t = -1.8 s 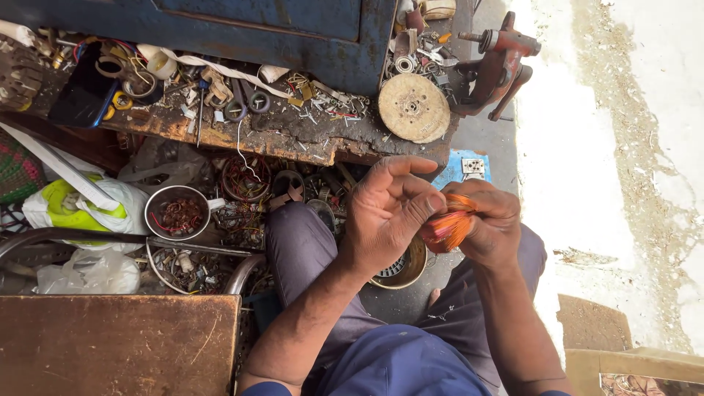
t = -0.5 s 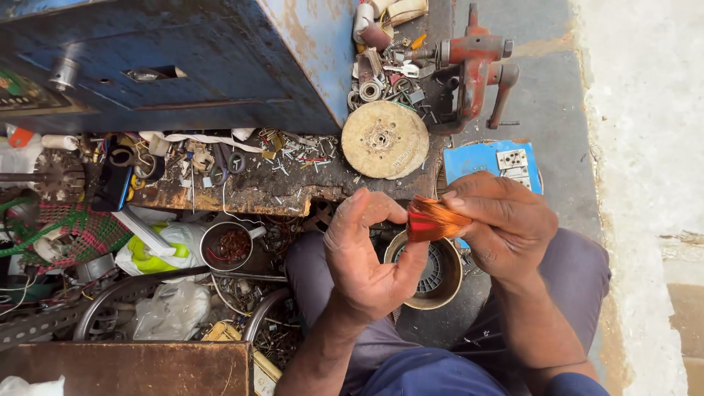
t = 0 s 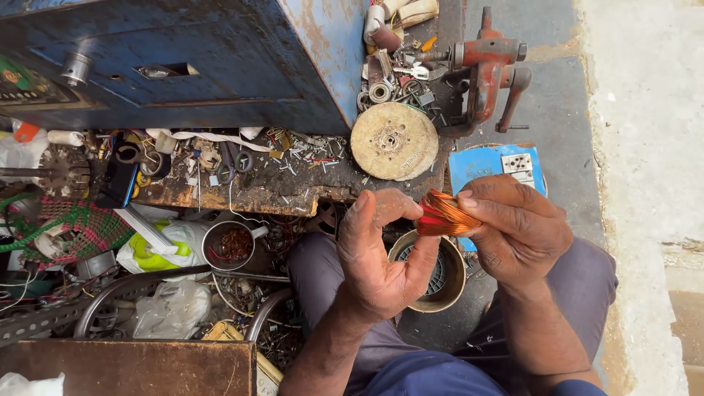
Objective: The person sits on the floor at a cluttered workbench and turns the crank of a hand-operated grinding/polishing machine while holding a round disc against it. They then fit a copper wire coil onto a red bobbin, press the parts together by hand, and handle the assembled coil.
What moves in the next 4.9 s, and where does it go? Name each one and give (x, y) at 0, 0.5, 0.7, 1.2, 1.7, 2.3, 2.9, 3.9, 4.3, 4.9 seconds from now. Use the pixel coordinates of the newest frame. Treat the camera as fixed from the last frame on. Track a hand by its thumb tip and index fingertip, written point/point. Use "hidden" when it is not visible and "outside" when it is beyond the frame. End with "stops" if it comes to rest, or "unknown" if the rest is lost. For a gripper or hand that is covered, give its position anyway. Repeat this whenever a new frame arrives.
copper wire coil: (451, 213) (444, 219) (448, 221) (466, 192) (451, 177) (448, 178) (474, 176) (470, 180) (475, 175) (458, 168)
red square bobbin: (431, 221) (425, 225) (429, 219) (446, 192) (435, 178) (432, 178) (458, 176) (461, 177) (463, 182) (443, 163)
left hand: (435, 228)/(369, 190) (428, 231)/(368, 192) (427, 236)/(353, 186) (440, 207)/(351, 131) (436, 189)/(359, 127) (429, 192)/(349, 150) (448, 200)/(385, 150) (429, 190)/(421, 144) (426, 182)/(425, 138) (425, 185)/(425, 154)
right hand: (462, 224)/(469, 200) (456, 227)/(465, 204) (463, 226)/(472, 206) (483, 203)/(488, 179) (475, 192)/(488, 169) (473, 183)/(486, 171) (481, 193)/(499, 170) (500, 175)/(483, 159) (501, 168)/(477, 159) (486, 169)/(472, 152)

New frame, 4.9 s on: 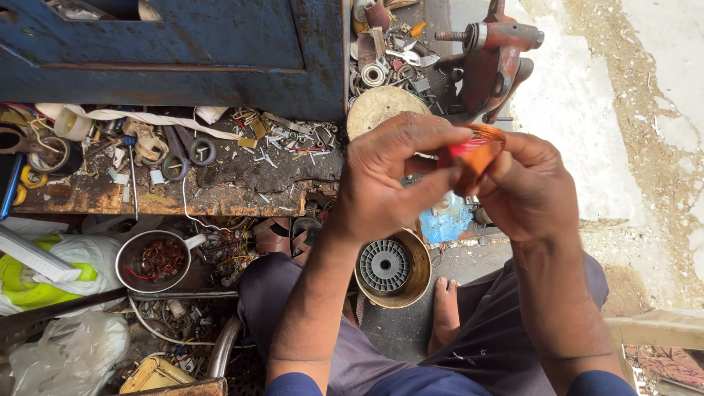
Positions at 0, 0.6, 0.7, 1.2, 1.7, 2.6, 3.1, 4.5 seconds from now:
copper wire coil: (481, 156) (464, 151) (464, 148) (468, 137) (467, 130) (467, 137) (468, 140) (447, 144)
red square bobbin: (462, 151) (451, 148) (449, 143) (444, 131) (428, 123) (447, 129) (445, 136) hidden
left hand: (455, 176)/(461, 139) (434, 152)/(452, 122) (433, 149)/(447, 121) (428, 139)/(431, 114) (410, 124)/(410, 93) (428, 146)/(435, 101) (433, 158)/(442, 102) (432, 147)/(434, 80)
right hand: (500, 158)/(478, 139) (495, 150)/(474, 147) (492, 147)/(471, 142) (484, 143)/(472, 133) (488, 135)/(472, 125) (480, 142)/(463, 129) (483, 140)/(465, 128) (478, 159)/(450, 154)

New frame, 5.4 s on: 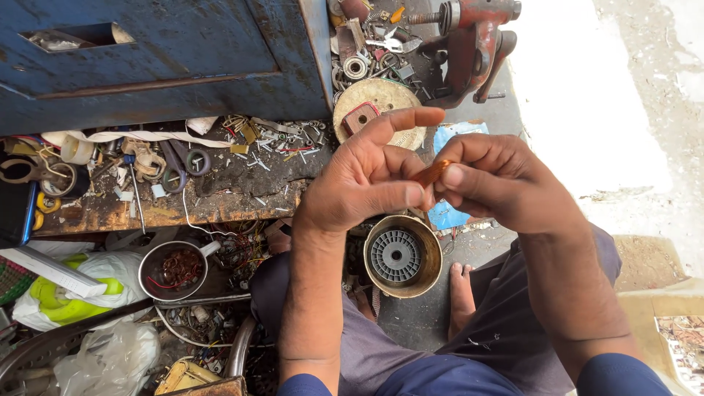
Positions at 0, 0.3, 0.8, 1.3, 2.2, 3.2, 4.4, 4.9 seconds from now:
copper wire coil: (433, 174) (435, 160) (417, 181) (405, 257) (414, 278) (433, 260) (401, 228) (384, 269)
left hand: (418, 192)/(436, 118) (424, 173)/(433, 134) (370, 194)/(382, 156) (362, 278)/(375, 214) (388, 267)/(396, 222) (398, 333)/(390, 312) (398, 325)/(388, 303) (372, 266)/(378, 257)
right hand: (454, 170)/(440, 183) (468, 151)/(452, 160) (444, 224)/(430, 160) (516, 276)/(531, 264) (433, 298)/(414, 303) (453, 271)/(432, 280) (435, 212)/(424, 237) (415, 239)/(406, 266)

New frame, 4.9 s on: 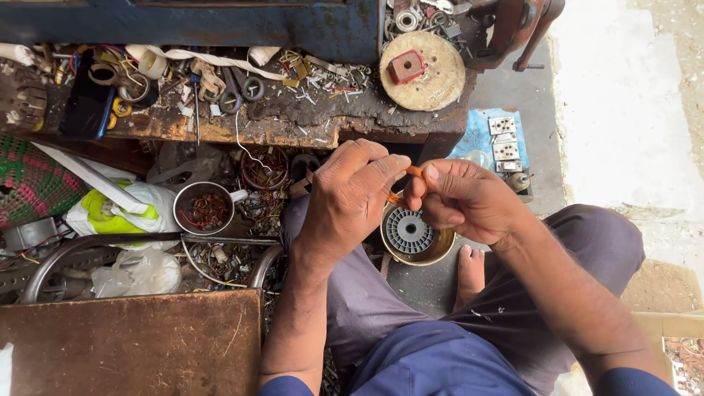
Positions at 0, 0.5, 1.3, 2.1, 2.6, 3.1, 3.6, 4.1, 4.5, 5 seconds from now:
copper wire coil: (405, 184) (416, 172) (404, 186) (409, 215) (412, 215) (412, 218) (417, 214) (412, 214) (397, 217) (436, 140)
left hand: (396, 173)/(404, 158) (399, 170)/(410, 150) (382, 152)/(378, 141) (410, 211)/(415, 168) (401, 222)/(418, 181) (400, 211)/(407, 193) (415, 217)/(415, 201) (400, 206)/(401, 197) (387, 203)/(392, 196) (437, 124)/(454, 110)
right hand: (434, 169)/(422, 192) (437, 165)/(421, 183) (431, 178)/(422, 197) (425, 200)/(414, 204) (431, 206)/(424, 206) (433, 211)/(423, 211) (431, 204)/(422, 205) (428, 208)/(413, 207) (428, 212)/(411, 197) (448, 146)/(434, 114)

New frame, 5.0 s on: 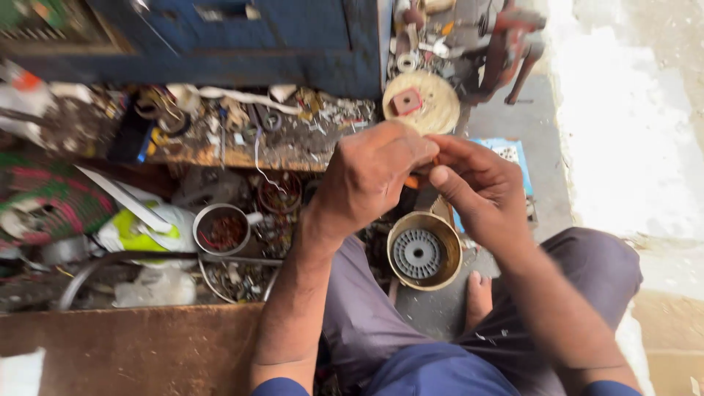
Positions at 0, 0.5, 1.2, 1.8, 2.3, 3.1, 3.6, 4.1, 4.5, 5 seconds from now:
copper wire coil: (419, 173) (358, 199) (204, 181) (202, 203) (207, 189) (210, 203) (218, 230) (200, 191) (202, 177) (238, 172)
thin white string: (257, 165) (257, 165) (257, 165) (213, 157) (233, 144) hidden hidden hidden hidden hidden
left hand: (417, 159)/(428, 148) (343, 188)/(355, 165) (202, 161)/(196, 157) (197, 180)/(201, 181) (202, 172)/(205, 166) (205, 185)/(212, 180) (215, 212)/(225, 206) (198, 173)/(195, 167) (200, 162)/(196, 153) (218, 166)/(214, 152)
right hand: (431, 177)/(419, 150) (369, 184)/(368, 171) (282, 167)/(264, 164) (224, 161)/(226, 153) (238, 135)/(239, 134) (269, 163)/(254, 162) (315, 196)/(313, 189) (227, 157)/(231, 155) (238, 121)/(225, 112) (255, 182)/(250, 172)

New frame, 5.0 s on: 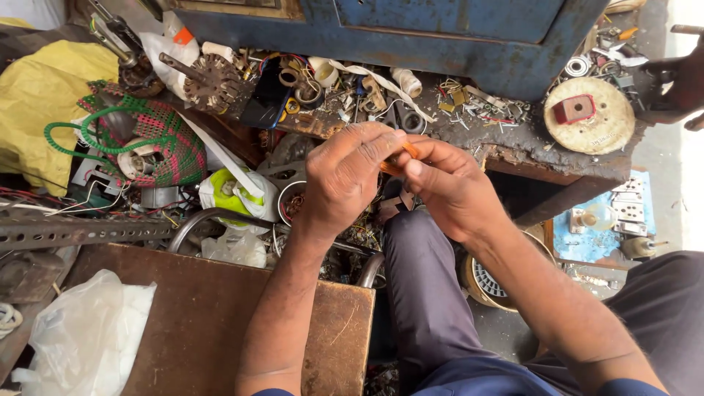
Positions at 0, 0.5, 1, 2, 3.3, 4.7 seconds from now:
copper wire coil: (400, 157) (410, 158) (421, 156) (426, 166) (435, 169) (485, 162)
left hand: (385, 147)/(400, 133) (401, 144)/(412, 133) (410, 146)/(414, 136) (412, 157)/(421, 140) (415, 156)/(425, 154) (431, 175)/(435, 180)
right hand: (409, 171)/(400, 159) (438, 156)/(417, 167) (440, 166)/(416, 170) (448, 166)/(430, 184) (458, 192)/(455, 182) (516, 170)/(493, 179)

